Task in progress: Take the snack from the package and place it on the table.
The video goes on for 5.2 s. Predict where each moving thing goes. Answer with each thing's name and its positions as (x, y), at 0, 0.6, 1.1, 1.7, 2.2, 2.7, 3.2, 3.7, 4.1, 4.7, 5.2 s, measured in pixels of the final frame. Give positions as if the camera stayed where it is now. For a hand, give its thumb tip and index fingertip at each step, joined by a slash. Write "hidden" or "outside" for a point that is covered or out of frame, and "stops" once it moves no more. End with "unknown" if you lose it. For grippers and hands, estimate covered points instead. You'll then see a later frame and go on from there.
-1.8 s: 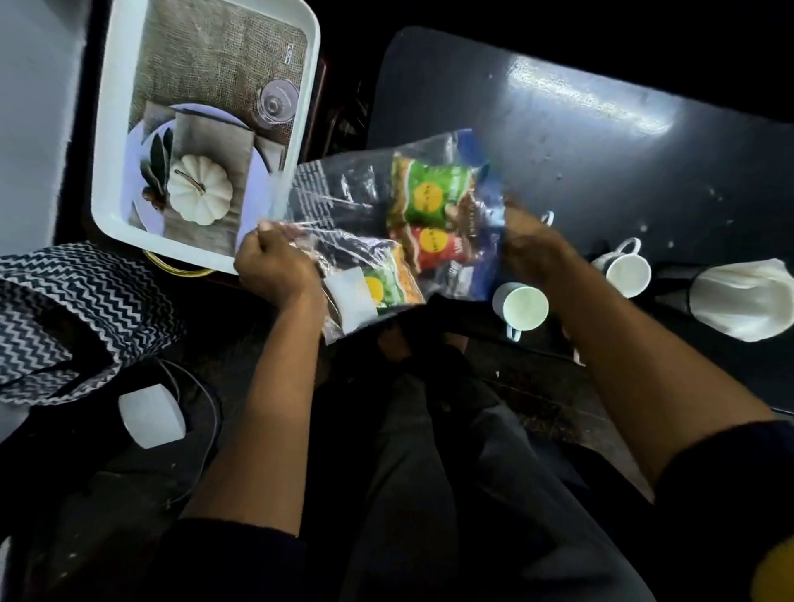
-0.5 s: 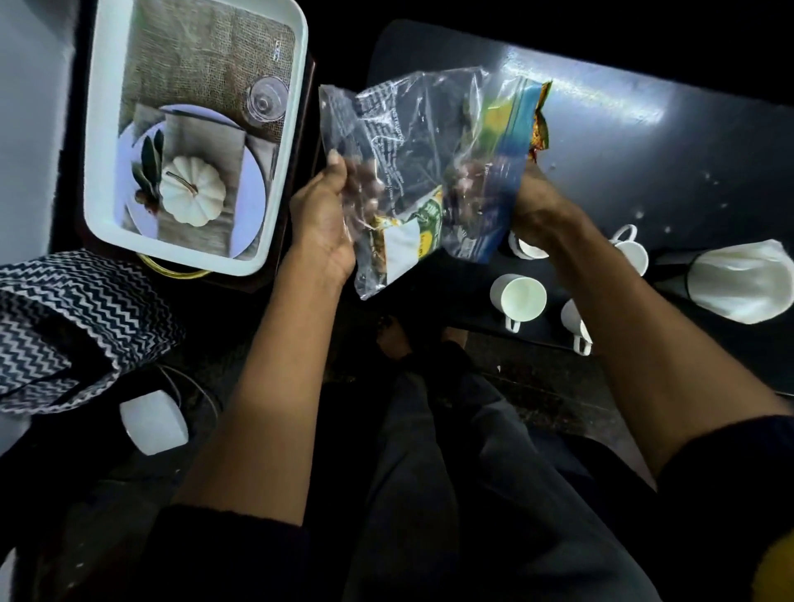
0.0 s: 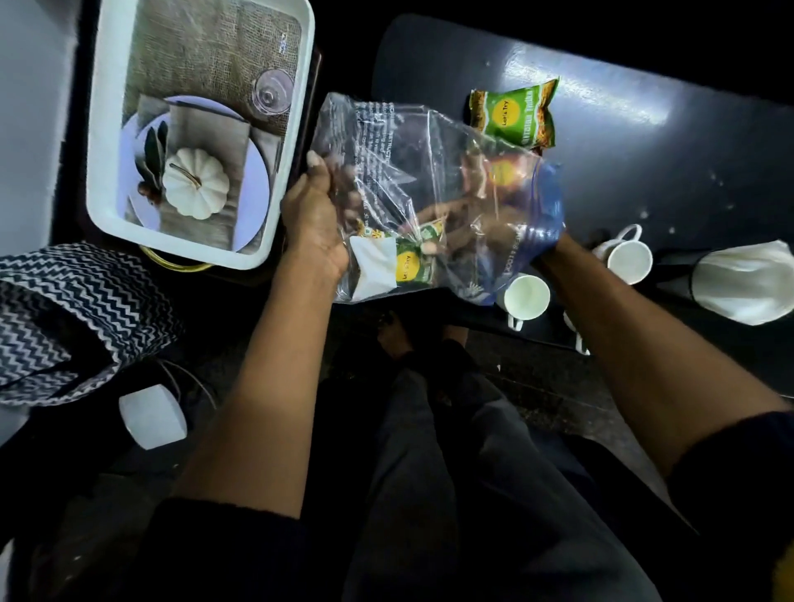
clear zip bag with blue seal: (393, 181) (356, 193) (364, 227) (391, 296) (414, 273) (437, 305) (582, 305) outside outside outside (767, 342)
dark green snack packet: (448, 197) (486, 158) (454, 164) stops

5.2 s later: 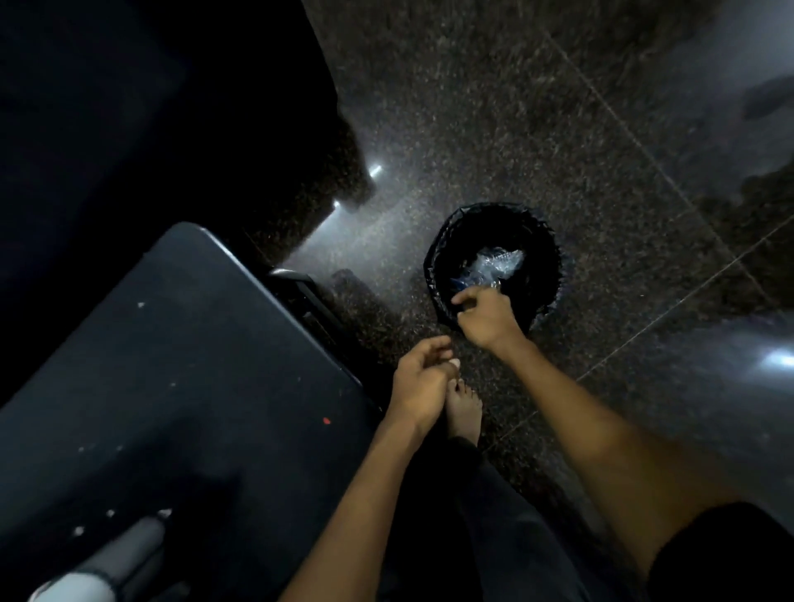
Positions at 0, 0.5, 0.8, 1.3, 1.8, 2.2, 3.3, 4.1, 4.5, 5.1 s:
left hand: (454, 366)/(457, 342) (240, 462)/(250, 450) outside outside outside outside outside outside outside outside
right hand: (467, 318)/(454, 305) (223, 440)/(186, 439) outside outside outside outside outside outside/(30, 482) outside/(35, 505) outside/(12, 463)

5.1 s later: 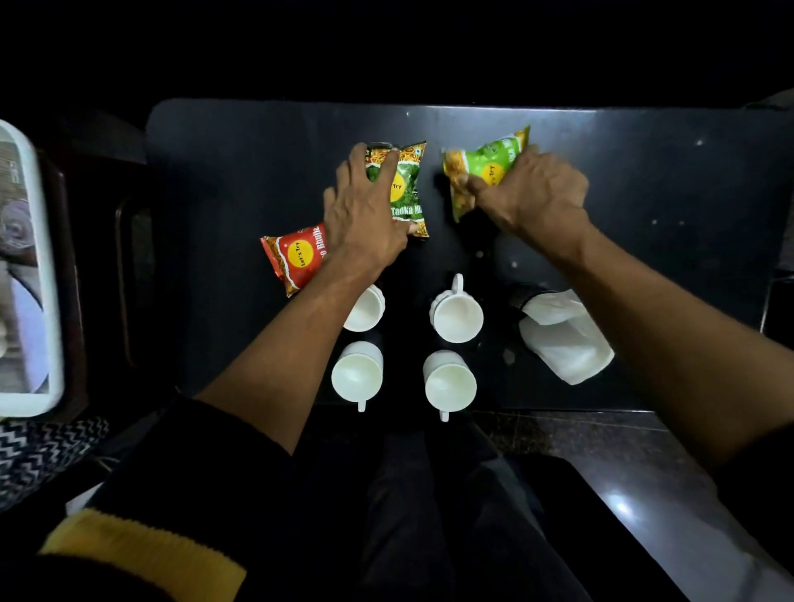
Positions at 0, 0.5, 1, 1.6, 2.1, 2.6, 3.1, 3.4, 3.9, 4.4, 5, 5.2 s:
light green snack packet: (488, 171) (460, 164) (450, 218) (445, 206) (436, 198) (437, 200) (447, 198) stops
dark green snack packet: (397, 189) (385, 190) (368, 199) (378, 199) (368, 190) (357, 187) stops
red snack packet: (301, 254) (301, 254) (301, 254) (301, 254) (301, 254) (301, 254) (269, 267) (264, 296) (302, 314) (292, 292) (459, 185) (498, 180)
left hand: (408, 226)/(389, 148) (399, 226)/(377, 148) (390, 239)/(358, 173) (378, 233)/(369, 169) (371, 225)/(371, 150) (362, 239)/(314, 130) (306, 257)/(267, 229) (273, 244)/(257, 243) (271, 259)/(236, 279) (270, 269)/(285, 290) (446, 214)/(452, 222) (476, 210)/(480, 220)
right hand: (466, 177)/(533, 167) (459, 195)/(448, 123) (433, 247)/(464, 178) (454, 235)/(458, 163) (422, 229)/(440, 147) (411, 227)/(437, 128) (391, 244)/(397, 170) (376, 247)/(375, 186) (322, 300)/(315, 247) (315, 272)/(296, 236) (462, 157)/(464, 140) (496, 198)/(515, 134)

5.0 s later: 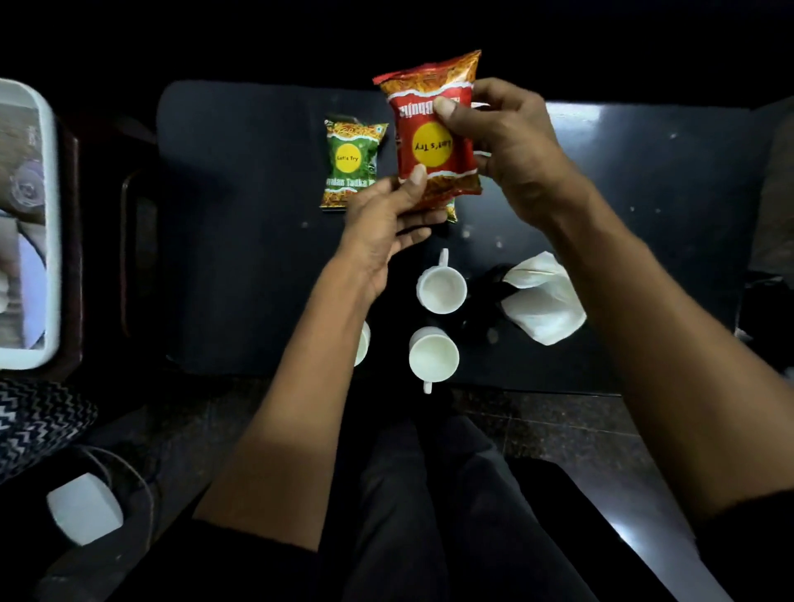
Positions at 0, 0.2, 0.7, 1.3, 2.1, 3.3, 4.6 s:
light green snack packet: (429, 162) (429, 162) (429, 162) (429, 162) (429, 162) (416, 176) (414, 171)
dark green snack packet: (351, 163) (351, 163) (351, 163) (351, 163) (355, 164) (332, 168) (323, 170)
red snack packet: (432, 130) (476, 131) (531, 139) (555, 133) (511, 187) (507, 175) (507, 180)
left hand: (426, 173)/(432, 183) (455, 173)/(459, 184) (490, 175)/(473, 182) (534, 106)/(509, 105) (378, 212)/(360, 114) (336, 218)/(339, 130) (326, 219)/(324, 118)
right hand: (438, 114)/(443, 105) (472, 159)/(491, 104) (505, 160)/(553, 127) (503, 173)/(548, 127) (485, 215)/(539, 123) (408, 217)/(412, 134) (479, 216)/(511, 123)

